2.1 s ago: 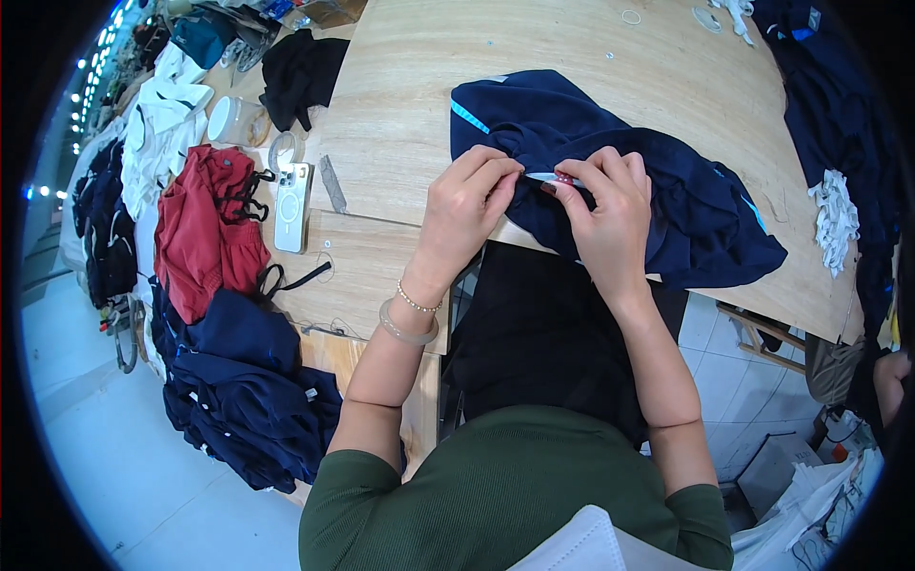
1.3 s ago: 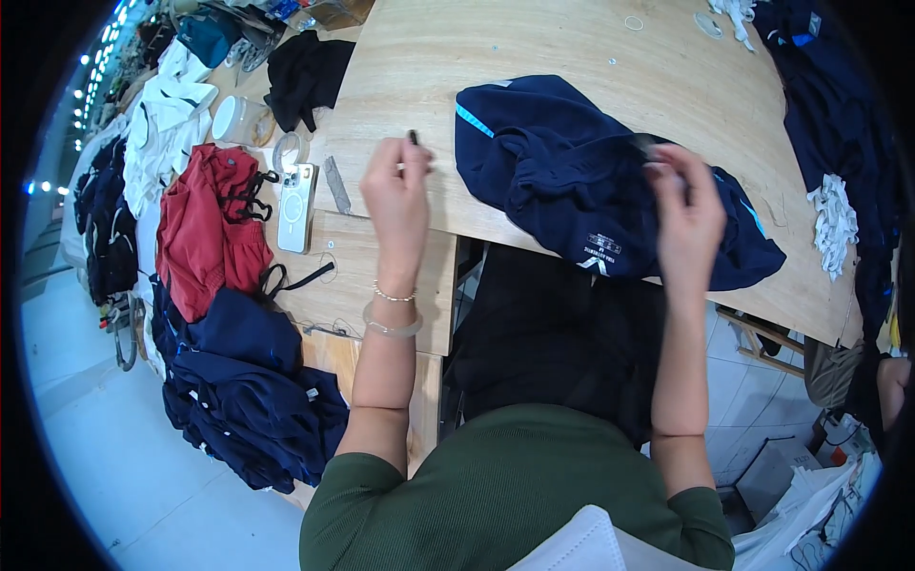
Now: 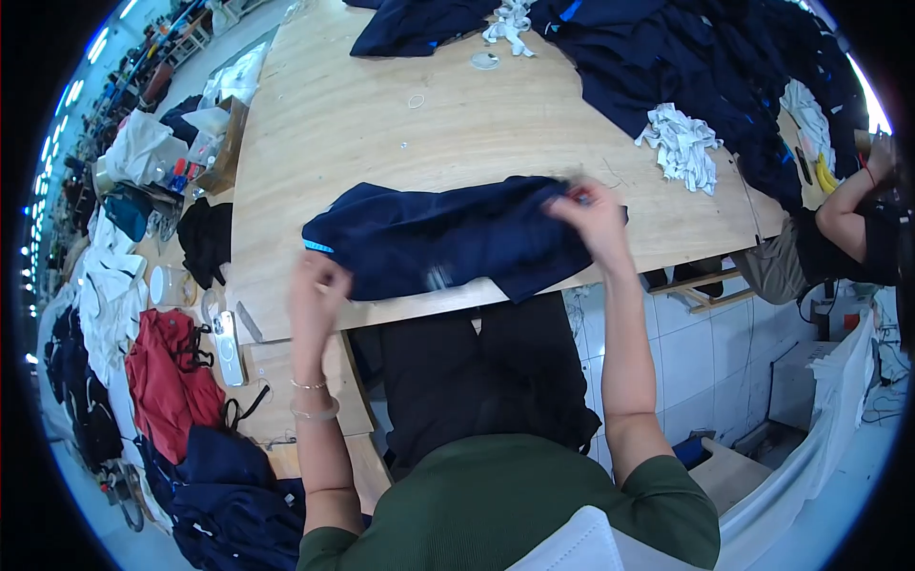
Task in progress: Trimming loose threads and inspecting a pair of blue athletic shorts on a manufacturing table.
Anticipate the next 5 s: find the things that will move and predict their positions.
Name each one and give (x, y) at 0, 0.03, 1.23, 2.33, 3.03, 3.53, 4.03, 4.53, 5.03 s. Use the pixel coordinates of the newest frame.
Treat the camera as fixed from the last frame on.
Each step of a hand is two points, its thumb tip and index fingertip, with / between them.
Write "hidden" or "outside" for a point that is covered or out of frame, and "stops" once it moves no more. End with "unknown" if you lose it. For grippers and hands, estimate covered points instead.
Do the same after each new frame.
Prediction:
navy athletic shorts with light blue stripes: (457, 240) (458, 231) (458, 231) (488, 240) (383, 215) (431, 255) (443, 254) stops
red-handled thread snips: (579, 197) (602, 181) (602, 255) (573, 323) (710, 104) (579, 202) (579, 207) (563, 251) (553, 248)
left hand: (354, 285)/(342, 283) (323, 266)/(313, 268) (362, 310)/(354, 310) (338, 291)/(334, 287) (187, 247)/(177, 265) (490, 259)/(488, 242) (517, 233)/(518, 226) (507, 223)/(512, 222) (509, 223)/(512, 223)
right hand: (548, 215)/(566, 213) (574, 194)/(588, 194) (597, 262)/(599, 239) (551, 318)/(549, 314) (656, 109)/(657, 94) (557, 199)/(558, 204) (560, 200)/(562, 214) (556, 254)/(569, 245) (543, 251)/(561, 248)

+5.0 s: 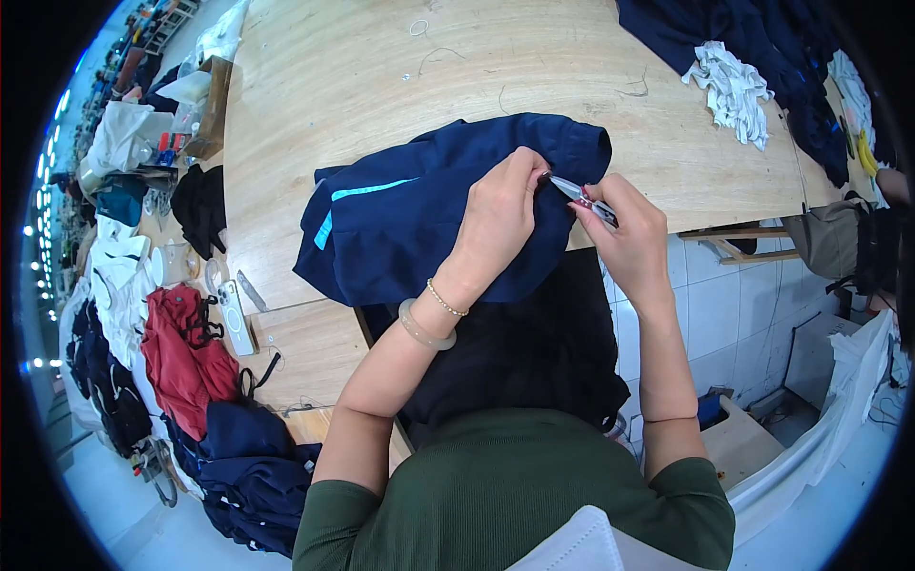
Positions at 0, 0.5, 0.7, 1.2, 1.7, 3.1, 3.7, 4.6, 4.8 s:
navy athletic shorts with light blue stripes: (450, 211) (450, 213) (450, 213) (443, 213) (437, 212) (429, 211) (457, 192) (506, 174) (508, 175)
red-handled thread snips: (586, 200) (612, 191) (595, 191) (531, 227) (483, 230) (706, 129) (425, 166) (636, 184) (621, 208)
left hand: (533, 169)/(536, 168) (384, 168)/(395, 162) (423, 222)/(423, 214) (444, 216)/(443, 212) (445, 216)/(440, 215) (247, 227)/(258, 225) (322, 161)/(355, 146) (440, 248)/(443, 213) (453, 260)/(456, 222)
right hand: (575, 203)/(596, 201) (595, 198)/(616, 189) (577, 201)/(598, 188) (519, 235)/(538, 223) (481, 234)/(491, 228) (668, 119)/(667, 117) (397, 183)/(376, 127) (633, 182)/(614, 173) (593, 201)/(583, 182)

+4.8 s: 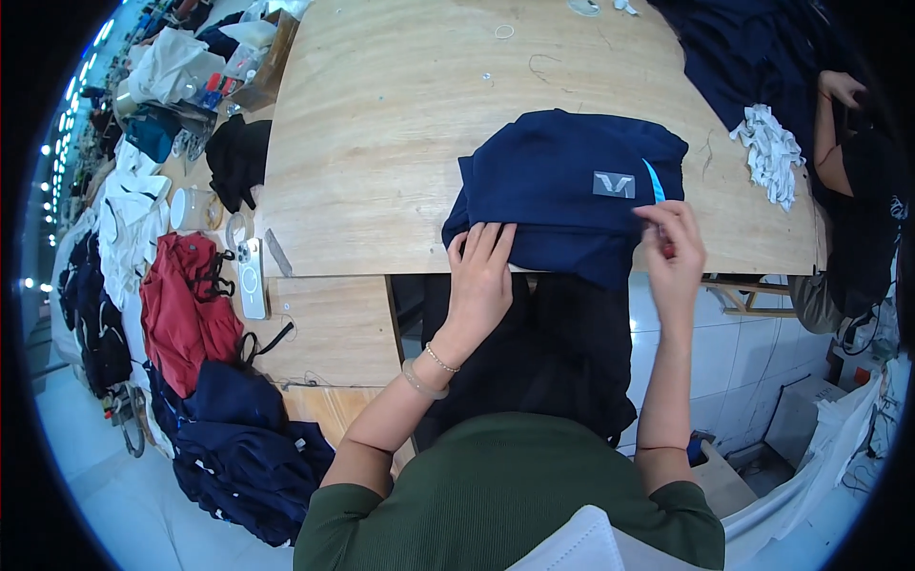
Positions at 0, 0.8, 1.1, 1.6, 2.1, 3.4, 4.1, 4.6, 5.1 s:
red-handled thread snips: (665, 243) (620, 256) (622, 230) (595, 228) (606, 224) (630, 219) (626, 219) (624, 214) (641, 204)
left hand: (498, 263)/(510, 226) (485, 220)/(497, 209) (491, 222)/(505, 211) (501, 212)/(515, 204) (502, 211)/(520, 205) (560, 225)/(561, 217) (574, 245)/(556, 220) (576, 239)/(571, 215) (592, 224)/(598, 202)
right hand: (641, 232)/(636, 213) (593, 246)/(595, 235) (604, 242)/(617, 212) (582, 240)/(601, 220) (586, 235)/(606, 216) (601, 219)/(606, 207) (602, 218)/(609, 205) (602, 215)/(606, 212) (621, 209)/(619, 213)

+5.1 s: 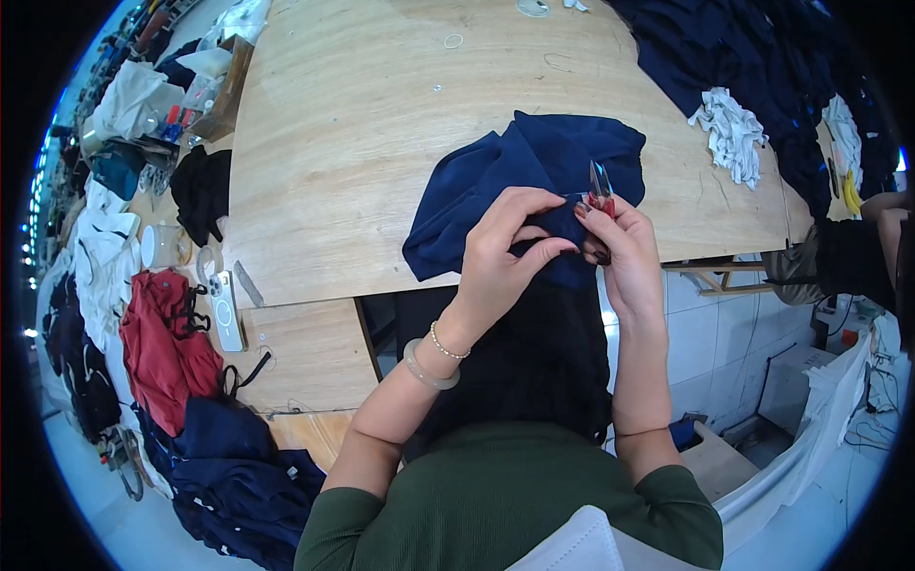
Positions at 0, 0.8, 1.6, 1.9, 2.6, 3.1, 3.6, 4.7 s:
red-handled thread snips: (600, 201) (613, 207) (601, 210) (597, 210) (586, 198) (579, 168) (534, 153) (568, 198)
left hand: (553, 226)/(557, 204) (553, 206)/(557, 206) (553, 209)/(557, 211) (554, 210)/(558, 212) (519, 208)/(519, 195) (526, 215)/(515, 179) (485, 227)/(508, 211) (491, 201)/(521, 205)
right hand: (581, 208)/(580, 212) (607, 212)/(613, 198) (598, 222)/(601, 205) (594, 224)/(600, 207) (567, 209)/(562, 199) (563, 185)/(554, 184) (518, 175)/(511, 174) (549, 220)/(571, 188)

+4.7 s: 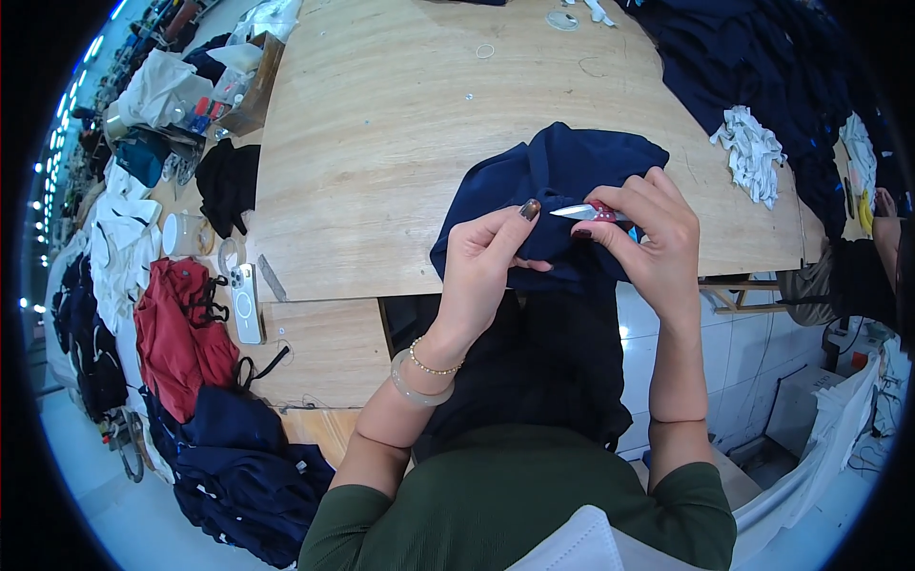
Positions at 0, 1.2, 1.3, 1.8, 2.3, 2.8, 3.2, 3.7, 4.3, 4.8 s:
navy athletic shorts with light blue stripes: (550, 203) (536, 205) (534, 204) (533, 205) (531, 171) (550, 111) (521, 166) (510, 163) (523, 186) (527, 194)
red-handled thread snips: (595, 211) (622, 277) (581, 277) (694, 258) (788, 149) (756, 134) (735, 125) (660, 238) (713, 196) (680, 214)
left hand: (522, 210)/(550, 216) (395, 211)/(398, 205) (402, 211)/(396, 200) (397, 214)/(398, 199) (253, 138)/(257, 132) unknown
right hand: (576, 232)/(598, 202) (594, 263)/(603, 269) (558, 271)/(561, 259) (673, 241)/(666, 238) (769, 133)/(760, 129) unknown

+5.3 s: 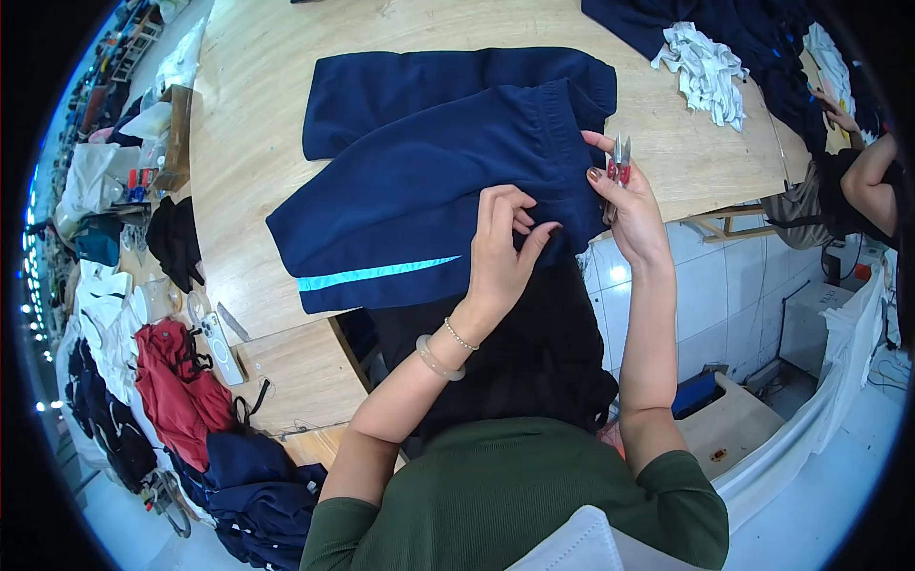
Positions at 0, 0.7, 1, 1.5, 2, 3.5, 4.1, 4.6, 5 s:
red-handled thread snips: (618, 170) (629, 174) (644, 174) (605, 191) (597, 193) (647, 150) (569, 173) (539, 172) (515, 189)
left hand: (545, 225)/(531, 202) (542, 178)/(549, 180) (543, 176)/(549, 176) (559, 179)/(560, 176) (556, 179)/(558, 177) (417, 194)/(430, 178) (463, 216)/(463, 201) (459, 208)/(456, 196) (453, 198)/(452, 198)
right hand: (587, 173)/(583, 138) (602, 171)/(603, 137) (630, 179)/(644, 172) (597, 203)/(618, 192) (588, 203)/(611, 193) (642, 147)/(624, 142) (573, 155)/(555, 161) (530, 187)/(535, 162) (507, 198)/(520, 185)

